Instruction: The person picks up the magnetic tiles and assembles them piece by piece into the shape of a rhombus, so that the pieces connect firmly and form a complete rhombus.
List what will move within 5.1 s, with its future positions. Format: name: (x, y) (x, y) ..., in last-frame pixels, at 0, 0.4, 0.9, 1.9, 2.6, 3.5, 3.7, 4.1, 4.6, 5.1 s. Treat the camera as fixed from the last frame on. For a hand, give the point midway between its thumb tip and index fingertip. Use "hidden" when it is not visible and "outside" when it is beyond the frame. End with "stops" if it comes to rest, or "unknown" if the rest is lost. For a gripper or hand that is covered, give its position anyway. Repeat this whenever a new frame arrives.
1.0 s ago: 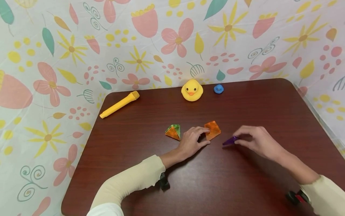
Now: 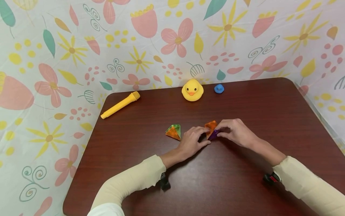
left hand: (216, 137) (217, 137) (216, 137) (216, 137) (216, 137) (197, 123) (188, 124) (179, 129) stops

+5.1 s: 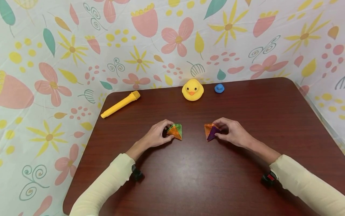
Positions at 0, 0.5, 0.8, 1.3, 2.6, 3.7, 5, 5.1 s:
purple triangular magnetic tile: (213, 133) (209, 134) (207, 134) (204, 134) (201, 135) stops
orange magnetic tile piece: (208, 130) (204, 129) (203, 130) (200, 130) (197, 130) (197, 130) stops
green and orange magnetic tile piece: (176, 131) (180, 132) (183, 132) (186, 133) stops
left hand: (180, 131) (184, 132) (187, 132) stops
right hand: (220, 130) (216, 131) (214, 131) (211, 131) (213, 133) (214, 133) (210, 132) (208, 132)

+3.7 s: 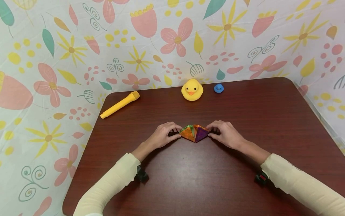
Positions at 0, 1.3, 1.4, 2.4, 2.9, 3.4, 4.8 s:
right hand: (213, 133) (210, 132) (207, 132) (198, 135) (198, 136) (198, 136) (204, 133)

